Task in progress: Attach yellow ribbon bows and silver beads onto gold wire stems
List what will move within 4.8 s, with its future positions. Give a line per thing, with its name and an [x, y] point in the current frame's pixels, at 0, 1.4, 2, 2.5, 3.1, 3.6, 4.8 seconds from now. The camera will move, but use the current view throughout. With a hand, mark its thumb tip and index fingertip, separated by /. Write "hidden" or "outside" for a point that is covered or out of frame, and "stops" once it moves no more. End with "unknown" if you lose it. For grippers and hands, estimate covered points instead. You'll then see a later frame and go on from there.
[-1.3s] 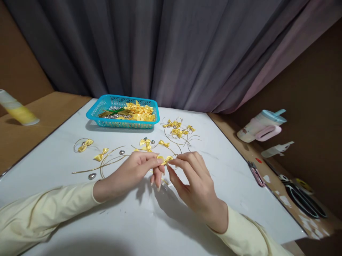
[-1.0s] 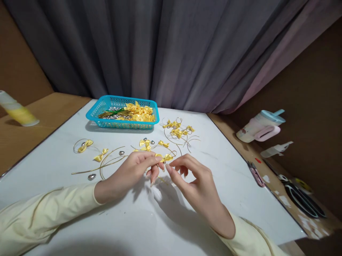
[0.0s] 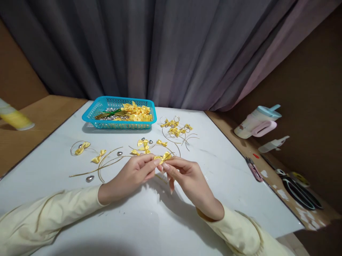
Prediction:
yellow ribbon bow with gold wire loop and silver bead: [162, 159] [160, 155] [161, 156] [161, 157] [162, 159] [163, 163] [166, 190]
left hand: [160, 160]/[152, 174] [158, 154]/[157, 168] [158, 154]/[157, 167] [157, 157]/[149, 172] [159, 159]/[147, 173] [160, 164]/[158, 177] [166, 183]/[156, 201]
right hand: [162, 164]/[157, 171] [158, 173]/[160, 172] [162, 168]/[160, 176] [162, 169]/[163, 174] [165, 167]/[163, 172] [172, 165]/[175, 173] [162, 163]/[145, 172]

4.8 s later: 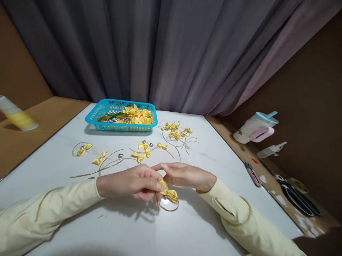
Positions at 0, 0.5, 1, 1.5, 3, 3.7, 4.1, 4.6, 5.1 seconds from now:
left hand: [167, 186]/[157, 203] [171, 191]/[157, 205] [170, 193]/[157, 207] [168, 196]/[155, 209] [168, 193]/[157, 205] [168, 199]/[155, 211] [166, 190]/[156, 205] [164, 186]/[157, 201] [164, 191]/[154, 206]
right hand: [163, 166]/[146, 174] [172, 177]/[163, 163] [169, 180]/[169, 172] [177, 190]/[187, 198] [173, 198]/[170, 209] [172, 206]/[174, 217] [166, 195]/[168, 203] [165, 200]/[168, 194] [164, 202]/[166, 208]

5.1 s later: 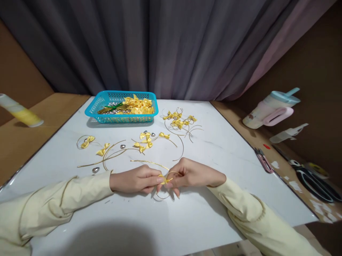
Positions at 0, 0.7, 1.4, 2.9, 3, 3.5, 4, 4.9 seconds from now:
yellow ribbon bow with gold wire loop and silver bead: [165, 181] [164, 179] [165, 171] [160, 154] [160, 154] [160, 155] [160, 158] [158, 165]
left hand: [165, 179]/[156, 193] [164, 175]/[156, 187] [166, 167]/[160, 180] [160, 156]/[153, 173] [161, 157]/[151, 175] [164, 158]/[146, 175] [163, 162]/[146, 176] [157, 169]/[145, 174]
right hand: [165, 189]/[168, 194] [177, 166]/[174, 170] [179, 140]/[176, 144] [163, 163]/[161, 168] [163, 164]/[161, 169] [162, 166]/[160, 172] [166, 164]/[162, 161] [157, 165]/[163, 173]

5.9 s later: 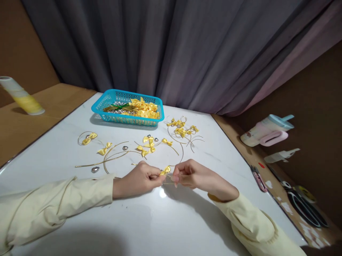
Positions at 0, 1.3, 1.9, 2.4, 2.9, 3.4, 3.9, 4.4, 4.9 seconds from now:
yellow ribbon bow with gold wire loop and silver bead: [165, 171] [164, 169] [167, 168] [169, 164] [171, 163] [167, 160] [168, 164] [167, 177] [170, 175]
left hand: [162, 176]/[147, 180] [164, 173]/[146, 177] [167, 171]/[153, 181] [169, 169]/[155, 184] [173, 165]/[158, 182] [169, 160]/[153, 179] [170, 167]/[154, 185] [168, 180]/[154, 194] [172, 178]/[166, 194]
right hand: [174, 183]/[177, 185] [171, 180]/[174, 187] [164, 183]/[168, 185] [170, 177]/[166, 184] [168, 174]/[163, 183] [167, 176]/[173, 178] [169, 172]/[176, 174] [168, 172]/[169, 157] [172, 164]/[179, 151]

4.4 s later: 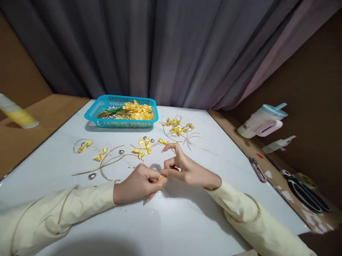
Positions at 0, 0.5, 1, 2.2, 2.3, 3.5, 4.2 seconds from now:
yellow ribbon bow with gold wire loop and silver bead: [162, 177] [166, 175] [165, 173] [166, 191] [165, 192] [173, 189] [170, 182]
left hand: [164, 180]/[150, 195] [167, 177]/[163, 193] [168, 174]/[156, 192] [170, 192]/[161, 206] [169, 195]/[159, 207] [173, 188]/[165, 204] [168, 176]/[164, 195]
right hand: [163, 171]/[163, 156] [166, 163]/[173, 149] [167, 159]/[176, 149] [184, 140]/[193, 135] [183, 140]/[192, 134] [187, 144]/[193, 137] [171, 186]/[172, 175]

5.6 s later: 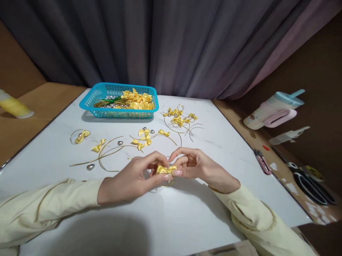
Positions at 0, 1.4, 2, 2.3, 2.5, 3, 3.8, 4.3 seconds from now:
yellow ribbon bow with gold wire loop and silver bead: [166, 171] [165, 185] [164, 168] [163, 164] [163, 166] [163, 164] stops
pink thread snips: [263, 162] [263, 162] [260, 155] [243, 153] [197, 175] [175, 168] [173, 167] [172, 169]
left hand: [170, 176]/[168, 172] [171, 174]/[166, 182] [168, 158]/[163, 164] [165, 156]/[163, 162] stops
right hand: [172, 172]/[171, 163] [191, 133]/[190, 129] [258, 159]/[264, 167] [244, 153]/[240, 157] [192, 177]/[197, 177] [171, 170]/[174, 179] [168, 168]/[173, 179] [168, 168]/[174, 179]

